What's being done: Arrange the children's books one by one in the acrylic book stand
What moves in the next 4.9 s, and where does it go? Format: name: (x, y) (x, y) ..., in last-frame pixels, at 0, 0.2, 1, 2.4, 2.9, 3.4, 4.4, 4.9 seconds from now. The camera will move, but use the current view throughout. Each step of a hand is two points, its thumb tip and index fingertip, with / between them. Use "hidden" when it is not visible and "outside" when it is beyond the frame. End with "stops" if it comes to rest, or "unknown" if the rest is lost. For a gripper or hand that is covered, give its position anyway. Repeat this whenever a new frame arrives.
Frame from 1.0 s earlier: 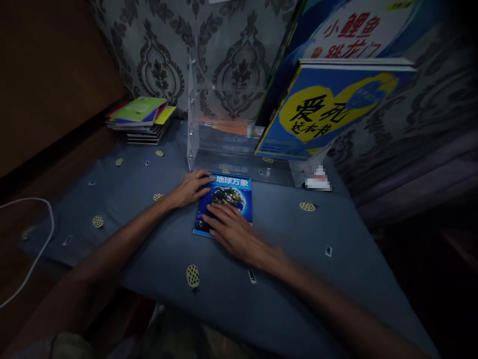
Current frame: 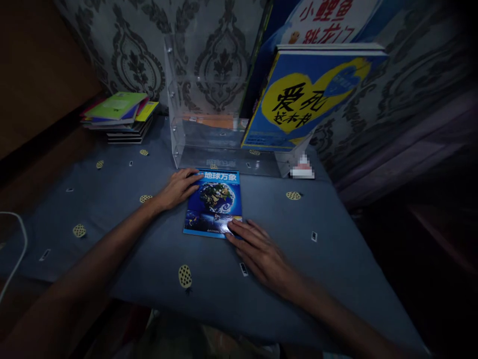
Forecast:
blue Earth picture book: (214, 204) (214, 204) (216, 207) (216, 201) (223, 199) (237, 204) (246, 188) (250, 184)
left hand: (198, 186)/(204, 176) (198, 186)/(203, 178) (236, 188)/(242, 182) (204, 174)/(203, 176) unknown
right hand: (239, 250)/(222, 236) (240, 246)/(225, 233) (243, 246)/(227, 233) (236, 205)/(229, 189) (239, 201)/(237, 185) (259, 190)/(249, 180) (271, 196)/(287, 167) (271, 200)/(284, 175)

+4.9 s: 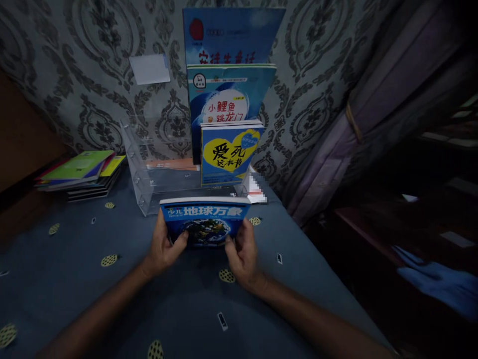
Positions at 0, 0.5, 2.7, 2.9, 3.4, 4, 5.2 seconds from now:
blue Earth picture book: (205, 224) (197, 224) (232, 169) (232, 174) (227, 177) stops
left hand: (189, 228)/(177, 205) (184, 227)/(173, 205) (211, 174)/(205, 157) (211, 177)/(207, 166) (205, 176)/(200, 175) (203, 175)/(199, 173) (204, 177)/(199, 171)
right hand: (226, 235)/(231, 210) (224, 240)/(217, 222) (252, 169)/(247, 164) (254, 168)/(252, 167) (251, 167)/(248, 172) (251, 167)/(248, 174) (250, 165)/(241, 159)

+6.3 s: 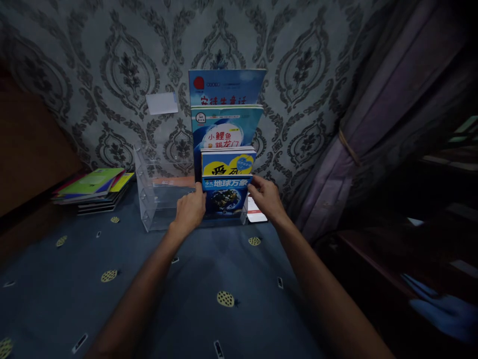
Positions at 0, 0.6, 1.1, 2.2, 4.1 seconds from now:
blue Earth picture book: (226, 196) (225, 196) (225, 197) (230, 206) (232, 203)
left hand: (203, 194)/(199, 190) (203, 195)/(199, 190) (202, 194)/(196, 190) (208, 207)/(204, 193) (99, 196)/(93, 194)
right hand: (248, 185)/(239, 178) (251, 183)/(247, 171) (252, 182)/(249, 170) (264, 171)/(259, 153) (166, 286)/(150, 292)

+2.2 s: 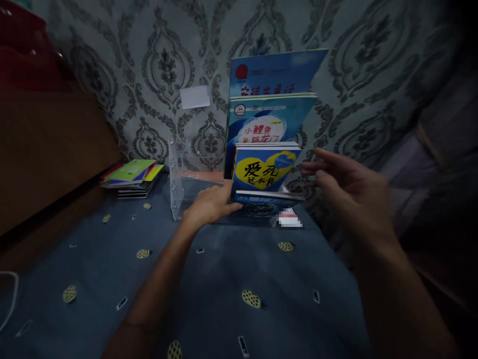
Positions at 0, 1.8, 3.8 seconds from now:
left hand: (239, 204)/(234, 190) (135, 184)/(130, 182) (136, 183)/(134, 178)
right hand: (312, 171)/(308, 150) (192, 274)/(178, 276) (192, 273)/(179, 276)

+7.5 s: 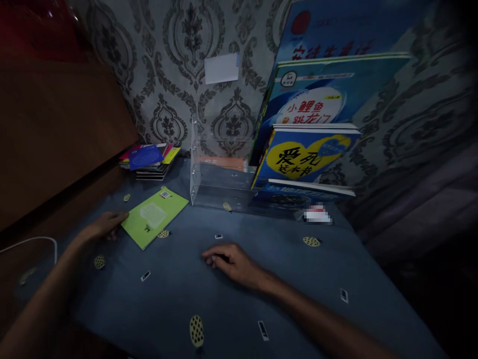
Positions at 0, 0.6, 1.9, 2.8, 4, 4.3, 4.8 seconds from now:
thin lime green book: hidden (156, 220) (239, 269) (265, 273) (266, 277) stops
right hand: (211, 258)/(199, 258) (213, 258)/(198, 257) (261, 253)/(251, 240) (282, 252)/(271, 242) (296, 243)/(287, 225) (296, 245)/(285, 226) (293, 246)/(282, 226)

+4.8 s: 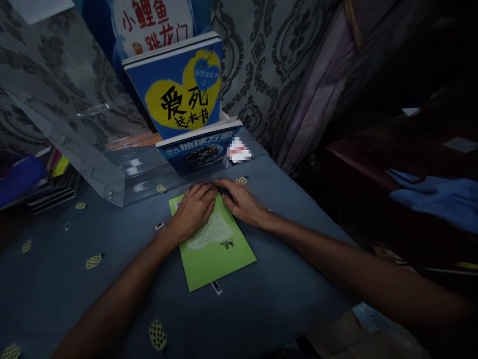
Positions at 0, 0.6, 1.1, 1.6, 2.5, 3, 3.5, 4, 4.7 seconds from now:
thin lime green book: (210, 237) (209, 237) (209, 231) (205, 222) (202, 220) (203, 219) (203, 219) (202, 216) (200, 216)
left hand: (214, 200)/(221, 190) (219, 205)/(224, 198) (244, 280)/(238, 222) (237, 259)/(234, 215) (216, 195)/(213, 180) (213, 197)/(215, 186) (224, 225)/(235, 215) (225, 235)/(241, 230) (224, 244)/(242, 240)
right hand: (223, 196)/(210, 183) (225, 194)/(209, 184) (225, 194)/(209, 186) (223, 192)/(208, 187) (224, 190)/(210, 182) (224, 189)/(209, 183) (225, 189)/(211, 185) (221, 192)/(209, 188) (223, 201)/(211, 195)

